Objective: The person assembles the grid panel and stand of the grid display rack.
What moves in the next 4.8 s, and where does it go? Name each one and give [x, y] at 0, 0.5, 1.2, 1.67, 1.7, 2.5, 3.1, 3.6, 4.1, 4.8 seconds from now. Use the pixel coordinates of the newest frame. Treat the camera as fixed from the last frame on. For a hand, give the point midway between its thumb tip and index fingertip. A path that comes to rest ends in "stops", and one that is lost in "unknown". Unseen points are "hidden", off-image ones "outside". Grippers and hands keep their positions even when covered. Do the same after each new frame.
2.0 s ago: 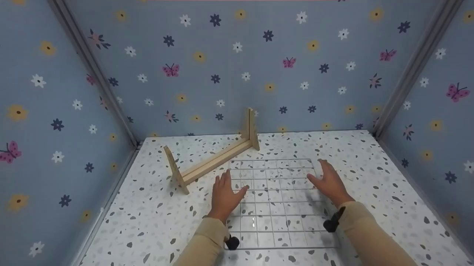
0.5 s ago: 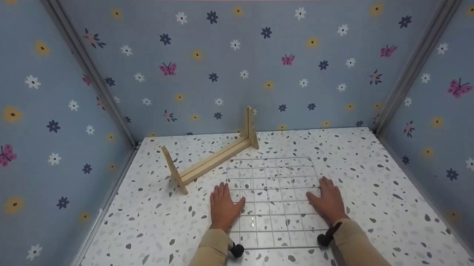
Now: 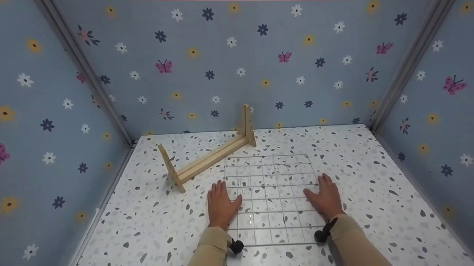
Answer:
white wire grid panel: [272, 194] [272, 194] [272, 194] [273, 194] [272, 194] [274, 194] [271, 189] [270, 186] [270, 183] [270, 178]
left hand: [227, 185] [227, 183] [227, 184] [226, 184] [226, 184] [225, 184] [223, 180] [222, 177] [221, 174] [220, 169]
right hand: [306, 179] [306, 177] [306, 181] [307, 181] [307, 181] [307, 178] [306, 171] [306, 169] [306, 167] [306, 162]

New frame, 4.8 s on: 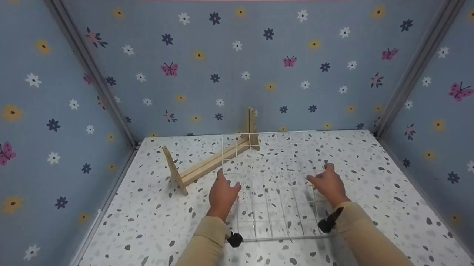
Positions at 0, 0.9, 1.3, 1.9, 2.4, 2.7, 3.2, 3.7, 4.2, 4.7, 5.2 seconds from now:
white wire grid panel: [273, 183] [274, 171] [273, 167] [275, 161] [275, 160] [275, 159] [274, 157] stops
left hand: [224, 172] [224, 159] [223, 156] [224, 151] [224, 150] [223, 148] stops
right hand: [310, 167] [312, 156] [311, 152] [313, 147] [313, 145] stops

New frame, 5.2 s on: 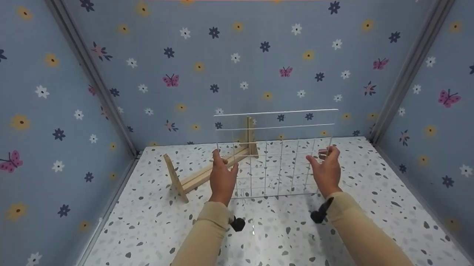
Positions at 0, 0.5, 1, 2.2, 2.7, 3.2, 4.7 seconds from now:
left hand: [224, 153] [224, 154] [224, 155] [224, 156] [223, 156] [211, 151] [161, 147]
right hand: [311, 148] [313, 148] [304, 150] [265, 158] stops

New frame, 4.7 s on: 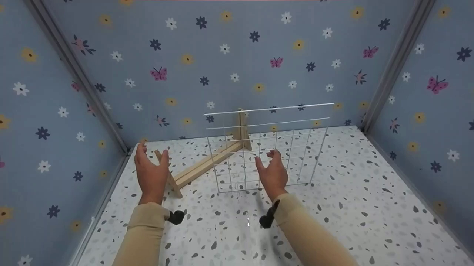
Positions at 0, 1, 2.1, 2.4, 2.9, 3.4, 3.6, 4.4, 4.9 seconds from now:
wooden rack stand: [210, 162] [210, 162] [210, 162] [214, 165] [219, 168] [226, 170] [229, 171] [241, 173] [249, 175]
left hand: [151, 142] [153, 149] [156, 149] [159, 149] [165, 148] [172, 148] [176, 148] [188, 147] [195, 147]

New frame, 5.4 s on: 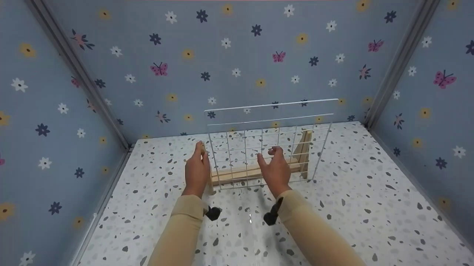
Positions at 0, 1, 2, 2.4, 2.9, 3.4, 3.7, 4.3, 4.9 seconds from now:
white wire grid panel: [271, 151] [271, 151] [271, 139] [272, 130] [272, 119] [273, 105] [270, 98] [263, 91] [258, 92]
right hand: [259, 148] [261, 144] [261, 133] [263, 124] [264, 113] [263, 101] [260, 94] [254, 87] [249, 88]

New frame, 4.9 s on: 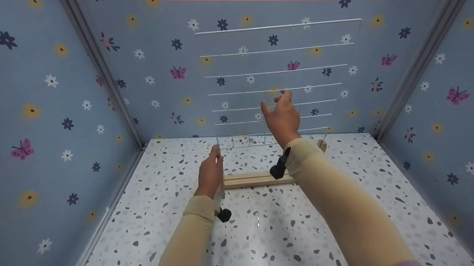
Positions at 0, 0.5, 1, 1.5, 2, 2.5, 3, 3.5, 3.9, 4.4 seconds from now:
white wire grid panel: [274, 98] [272, 100] [273, 102] [274, 103] [276, 106] [277, 106] [277, 108] [277, 111] [278, 114] [277, 115]
right hand: [265, 95] [264, 97] [265, 98] [264, 101] [267, 102] [267, 102] [267, 104] [267, 107] [267, 110] [266, 111]

